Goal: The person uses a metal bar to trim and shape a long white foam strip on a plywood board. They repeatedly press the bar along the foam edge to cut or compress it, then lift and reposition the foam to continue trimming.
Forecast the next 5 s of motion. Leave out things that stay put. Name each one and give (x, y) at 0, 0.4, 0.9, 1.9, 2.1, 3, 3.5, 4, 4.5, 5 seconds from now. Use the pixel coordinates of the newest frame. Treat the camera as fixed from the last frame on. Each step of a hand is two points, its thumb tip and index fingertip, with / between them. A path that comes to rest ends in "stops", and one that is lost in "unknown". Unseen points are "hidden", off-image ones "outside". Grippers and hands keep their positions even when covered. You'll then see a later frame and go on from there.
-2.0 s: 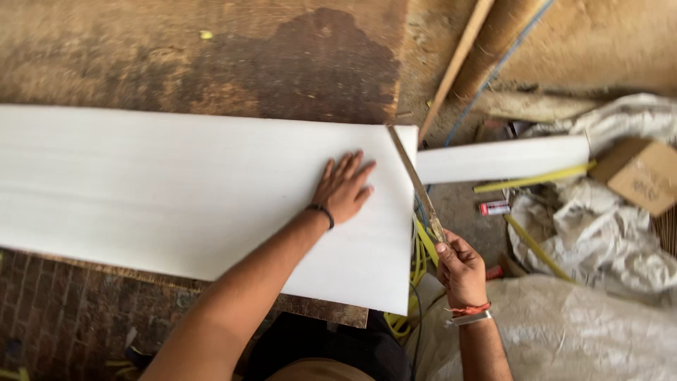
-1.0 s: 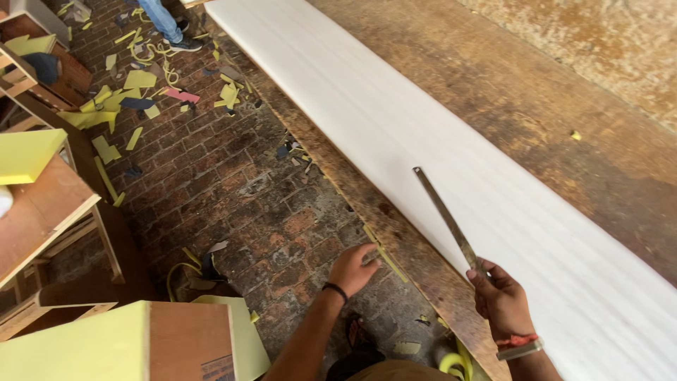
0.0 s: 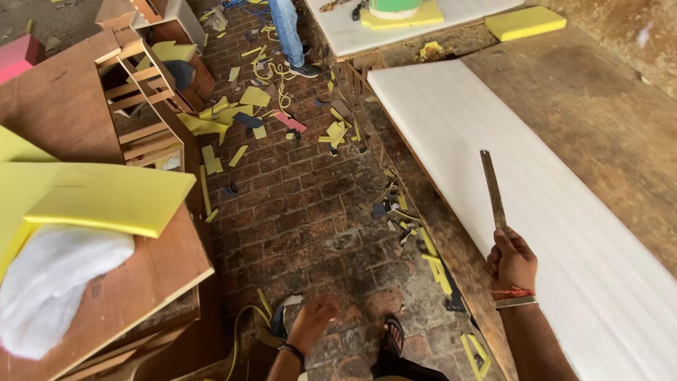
flat metal blade: (494, 195) (444, 141) (445, 107) (431, 137) (421, 140) (414, 146) (430, 115) (431, 90) (430, 93) (419, 88)
long white foam strip: (550, 228) (550, 228) (550, 228) (489, 229) (476, 224) (437, 179) (441, 120) stops
left hand: (335, 304)/(337, 299) (315, 233)/(320, 233) (328, 153)/(333, 154) (384, 141)/(397, 140) (382, 143)/(398, 137) (363, 155)/(371, 160) (409, 126)/(410, 130) (454, 105)/(456, 108) (455, 112)/(457, 114) (455, 107)/(460, 106)
right hand: (498, 230)/(498, 232) (456, 177)/(457, 176) (444, 140)/(449, 137) (404, 149)/(412, 155) (387, 152)/(398, 159) (377, 158)/(388, 165) (394, 134)/(406, 138) (409, 105)/(427, 101) (404, 106)/(419, 107) (396, 97)/(412, 97)

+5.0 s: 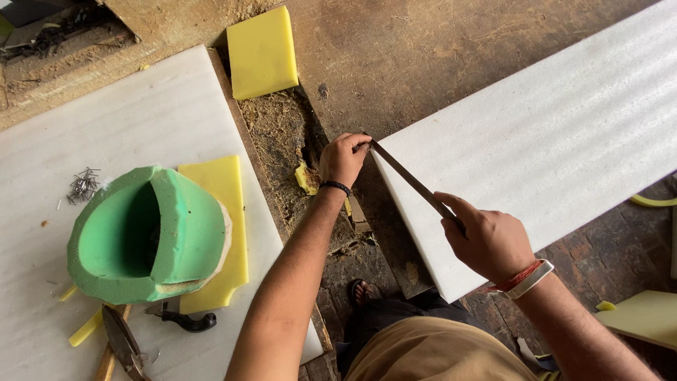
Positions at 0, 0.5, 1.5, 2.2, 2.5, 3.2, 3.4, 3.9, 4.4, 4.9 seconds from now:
flat metal blade: (414, 182) (410, 178) (403, 166) (471, 175) (485, 186) (433, 185) (422, 184) (349, 220) (274, 296) (225, 336)
left hand: (365, 145)/(366, 138) (370, 154)/(369, 147) (365, 159)/(363, 157) (371, 205)/(369, 203) (389, 217)/(379, 227) (402, 239)/(397, 245) (395, 275)/(398, 276) (352, 319)/(368, 337) (299, 349)/(294, 362) (280, 372)/(283, 365)
right hand: (441, 216)/(434, 193) (436, 201)/(426, 186) (438, 167)/(426, 168) (476, 230)/(467, 225) (480, 235)/(469, 243) (449, 215)/(446, 234) (439, 223)/(436, 234) (394, 261)/(387, 258) (335, 295)/(332, 295) (287, 309)/(292, 286)

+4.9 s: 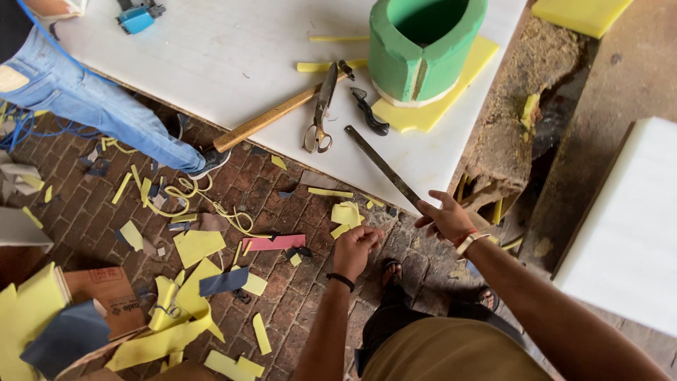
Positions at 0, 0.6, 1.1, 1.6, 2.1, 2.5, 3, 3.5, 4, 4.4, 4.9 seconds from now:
flat metal blade: (387, 171) (387, 191) hidden hidden hidden hidden hidden hidden hidden hidden hidden
left hand: (376, 235)/(380, 234) (493, 277)/(480, 268) outside outside outside outside outside outside outside outside outside
right hand: (423, 203)/(430, 195) (557, 337)/(548, 327) outside outside outside outside outside outside outside outside outside

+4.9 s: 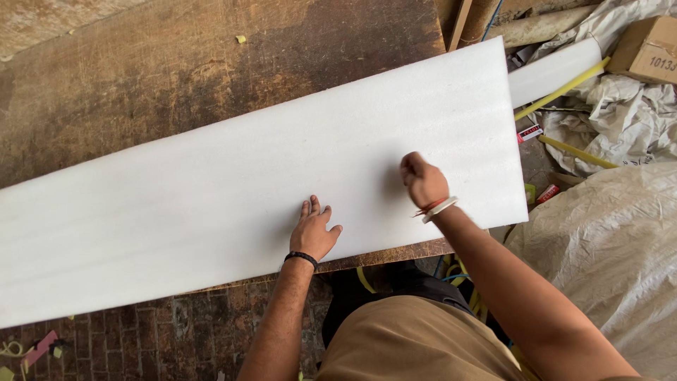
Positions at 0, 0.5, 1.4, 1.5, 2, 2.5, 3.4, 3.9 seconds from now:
long white foam strip: (212, 210) (220, 206) (197, 216) stops
left hand: (339, 227)/(326, 206) (344, 221)/(325, 206) (333, 199)/(305, 173) (326, 186)/(298, 162) (319, 194)/(302, 172) (323, 192)/(307, 168) (256, 207)/(227, 199) (141, 243)/(110, 240)
right hand: (410, 168)/(405, 170) (497, 154)/(517, 158) (460, 121)/(483, 92) (433, 100)/(452, 66) (422, 57)/(450, 63) (304, 138)/(300, 100) (269, 176)/(268, 134) (236, 218)/(230, 180)

